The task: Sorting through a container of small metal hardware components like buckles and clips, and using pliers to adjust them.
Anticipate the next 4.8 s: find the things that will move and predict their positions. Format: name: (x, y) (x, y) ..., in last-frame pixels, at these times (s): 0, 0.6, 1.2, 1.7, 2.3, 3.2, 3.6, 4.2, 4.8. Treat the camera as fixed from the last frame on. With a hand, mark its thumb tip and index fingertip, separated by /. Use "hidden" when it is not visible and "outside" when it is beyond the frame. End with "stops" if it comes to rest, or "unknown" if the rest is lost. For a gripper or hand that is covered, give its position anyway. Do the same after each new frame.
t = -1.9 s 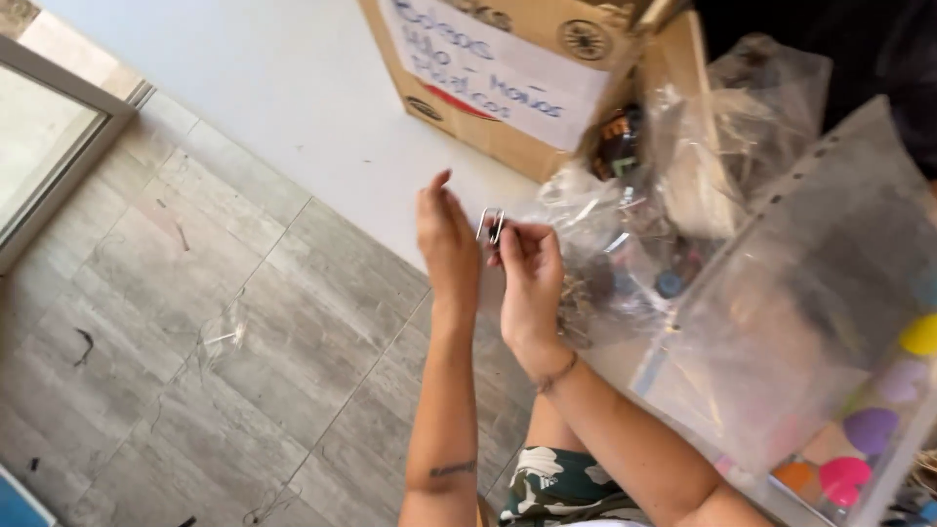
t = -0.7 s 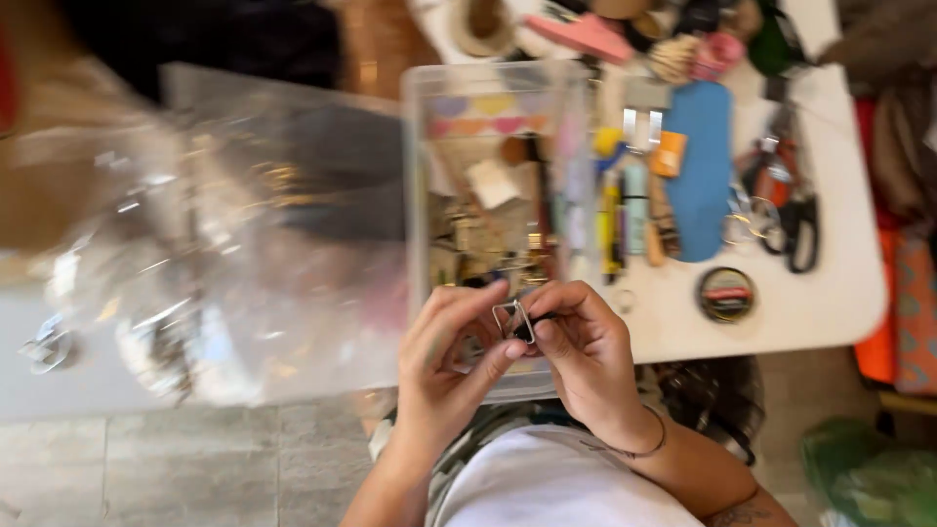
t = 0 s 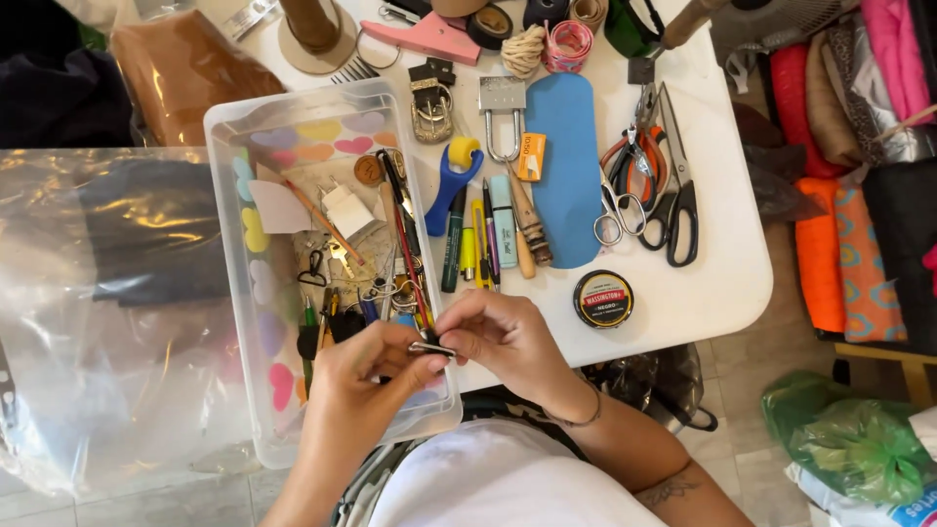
silver rectangular buckle: (430, 348) (309, 370) (358, 352) (429, 352) (430, 368) (423, 373) (413, 379) (387, 357) (612, 293)
large black-handled scissors: (678, 183) (678, 183) (677, 178) (727, 195) (503, 259) (469, 246) (478, 254) (703, 251) (707, 243)
left hand: (443, 367)/(421, 355) (310, 375)/(310, 383) (368, 359)/(353, 335) (423, 359)/(426, 330) (406, 366)/(427, 347) (441, 434)/(423, 335) (432, 393)/(404, 344) (414, 384)/(381, 322) (632, 306)/(627, 263)
right hand: (447, 340)/(439, 332) (460, 244)/(455, 226) (661, 221)/(684, 211) (689, 261)/(708, 248) (456, 363)/(474, 314) (440, 352)/(454, 318) (434, 350)/(456, 320) (665, 273)/(705, 268) (674, 300)/(678, 283)

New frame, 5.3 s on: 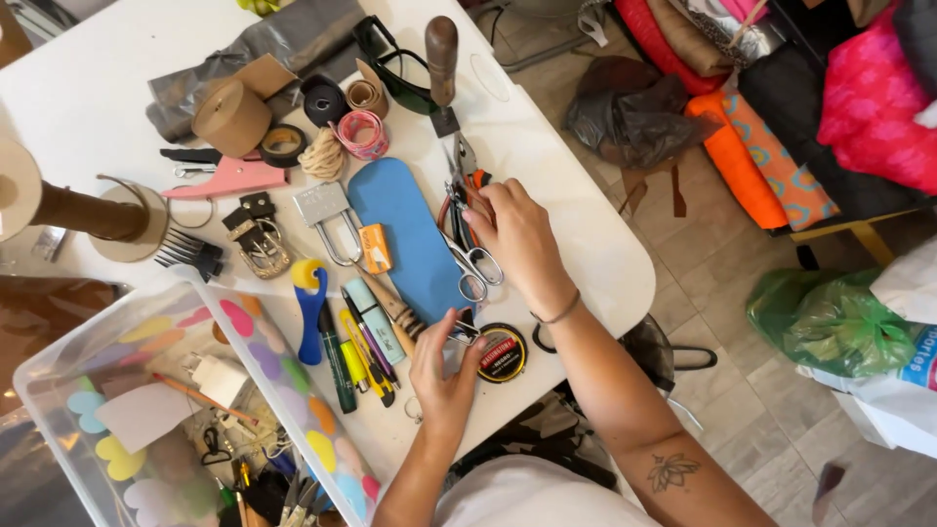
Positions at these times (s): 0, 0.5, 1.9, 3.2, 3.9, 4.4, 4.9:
silver rectangular buckle: (463, 331) (455, 337) outside outside outside outside outside
orange and black pliers: (468, 183) (475, 187) outside outside outside outside outside
brown-handled needle-nose pliers: hidden (445, 191) (368, 243) stops
left hand: (484, 339)/(451, 309) (479, 342)/(445, 313) outside outside outside outside outside
right hand: (468, 212)/(482, 196) (476, 207)/(496, 173) outside outside outside outside outside

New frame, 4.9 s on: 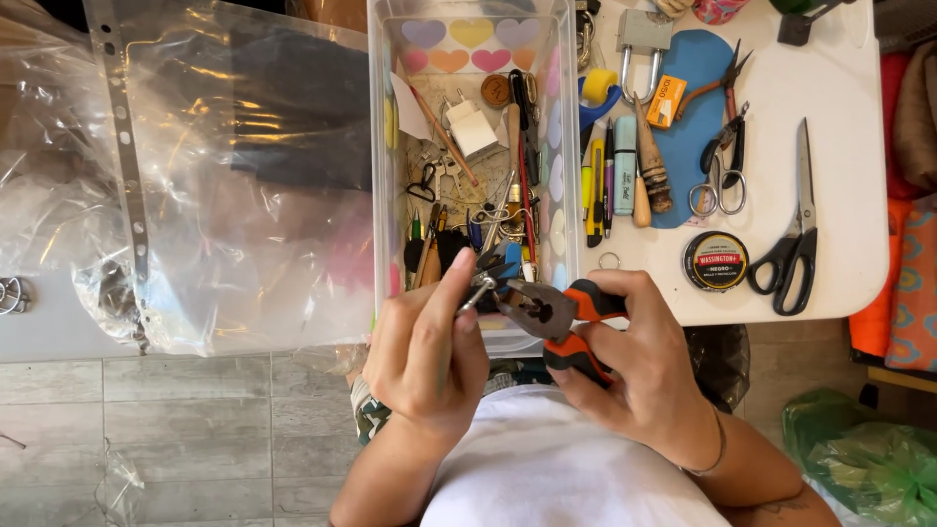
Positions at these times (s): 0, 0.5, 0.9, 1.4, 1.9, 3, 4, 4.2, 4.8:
silver rectangular buckle: (479, 290) (473, 284) hidden hidden hidden (445, 252) (588, 222) (624, 255) (763, 333)
orange and black pliers: (571, 322) (551, 314) (532, 334) (528, 350) (535, 352) (607, 323) (676, 312) (700, 329) (815, 411)
black fabric scrap: (489, 287) (480, 282) (462, 295) (442, 310) (451, 321) (542, 275) (624, 252) (644, 265) hidden
left hand: (461, 311)/(460, 267) (472, 308)/(456, 261) (426, 305)/(489, 267) (402, 282)/(460, 307) (419, 278)/(486, 321) (413, 211)/(463, 248) (557, 260)/(581, 202) (602, 261)/(644, 224) (769, 337)/(776, 361)
right hand: (559, 360)/(569, 336) (543, 356)/(561, 325) (537, 382)/(568, 359) (531, 389)/(574, 380) (539, 390)/(570, 379) (608, 363)/(613, 361) (673, 355)/(678, 378) (691, 363)/(695, 380) (781, 442)/(794, 463)

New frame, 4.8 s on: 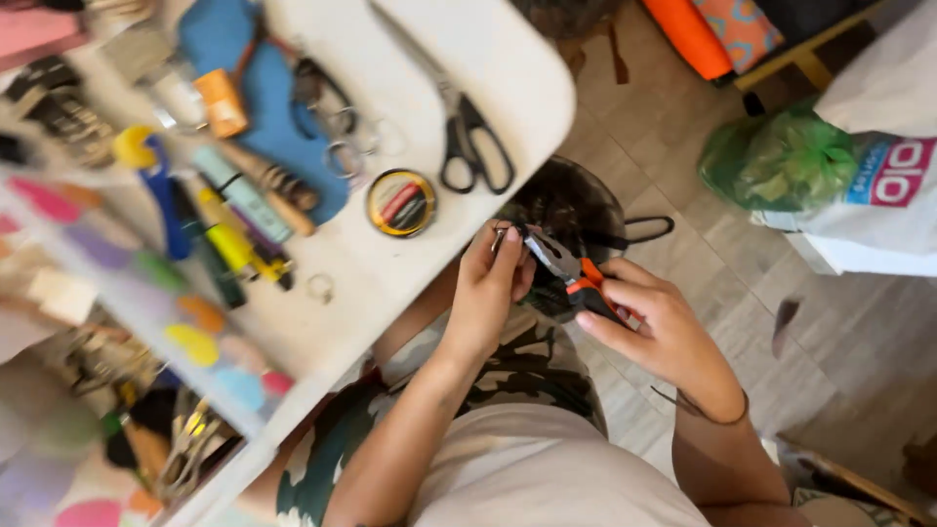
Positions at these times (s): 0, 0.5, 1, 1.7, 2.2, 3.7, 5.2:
silver rectangular buckle: (502, 234) hidden hidden (428, 383) outside hidden (140, 490)
orange and black pliers: (578, 277) (646, 252) (643, 247) (394, 290) (332, 242) (273, 349) (273, 349)
clear plastic bin with hearts: (103, 359) (103, 359) (103, 359) (103, 359) (103, 359) (14, 394) (17, 388)
left hand: (511, 231)/(529, 250) (525, 246)/(517, 242) (509, 243)/(497, 240) (430, 394)/(437, 353) outside outside (116, 514)/(110, 503)
right hand: (580, 320)/(610, 323) (641, 281)/(664, 292) (635, 274)/(659, 286) (401, 331)/(405, 302) (340, 268)/(354, 259) outside (109, 331)/(108, 336)

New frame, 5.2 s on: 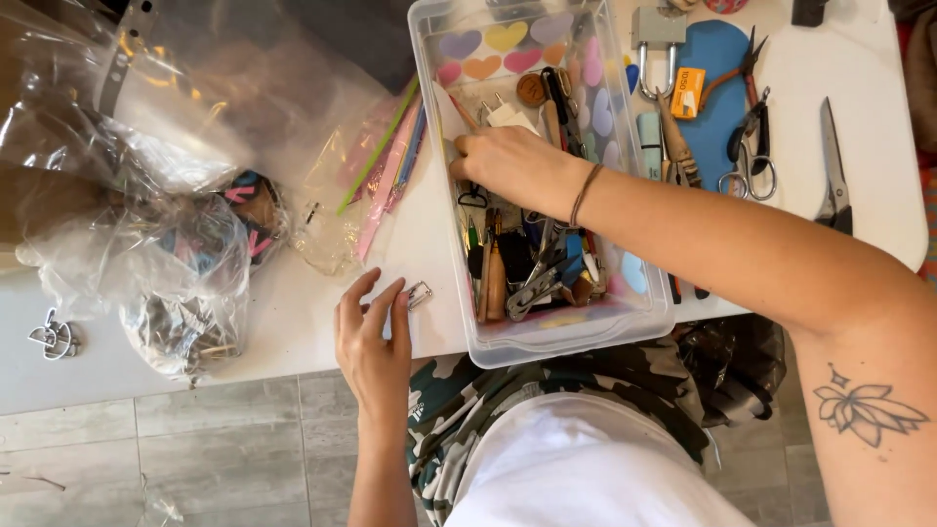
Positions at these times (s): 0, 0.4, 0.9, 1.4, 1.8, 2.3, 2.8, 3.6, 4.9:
black swivel hook clip: (471, 195) (490, 178) (391, 272) (351, 293) (400, 265) (403, 261) stops
small bunch of keys: (489, 176) (489, 176) (489, 176) (489, 176) (538, 169) (567, 229) (654, 177) (650, 10) (658, 22)
white USB charger: (508, 119) (508, 119) (508, 119) (508, 119) (508, 119) (508, 119) (508, 119) (508, 119) (531, 257)
left hand: (399, 294)/(399, 284) (415, 307)/(418, 290) (391, 284)/(366, 275) (334, 293)/(333, 286) (387, 257)/(389, 255) (461, 310)/(428, 240) (547, 309)/(544, 292) (540, 316)/(536, 334) (543, 317)/(499, 296)
right hand: (476, 172)/(474, 174) (511, 183)/(515, 177) (510, 169)/(495, 174) (506, 146)/(493, 146) (541, 169)/(549, 164) (593, 262)/(572, 229) (667, 158)/(660, 147) (636, 18)/outside (574, 258)/(508, 177)

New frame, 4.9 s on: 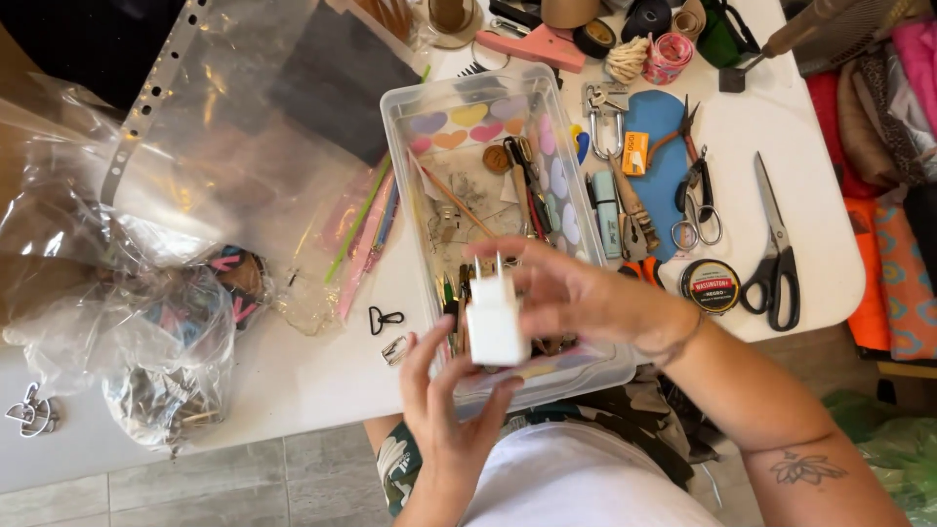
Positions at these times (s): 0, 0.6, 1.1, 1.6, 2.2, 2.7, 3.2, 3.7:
clear plastic bin with hearts: (505, 237) (505, 237) (505, 237) (493, 250) (460, 248) (464, 242) (512, 237) (512, 237)
white USB charger: (496, 322) (283, 394) (271, 376) stops
black thread snips: (521, 165) (521, 165) (520, 178) (665, 190) (734, 210) (734, 199) (619, 249) (612, 231)
left hand: (513, 375)/(470, 359) (296, 391)/(268, 397) (311, 376)/(255, 391) (445, 415)/(431, 409) (430, 420)/(408, 419) (395, 429)/(377, 415) (395, 437)/(368, 418) (410, 417)/(413, 413)
right hand: (530, 325)/(470, 254) (530, 158)/(501, 149) (521, 162)/(528, 160) (677, 213)/(694, 207) (759, 226)/(765, 234) (745, 226)/(761, 223) (618, 288)/(631, 268) (614, 271)/(634, 245)

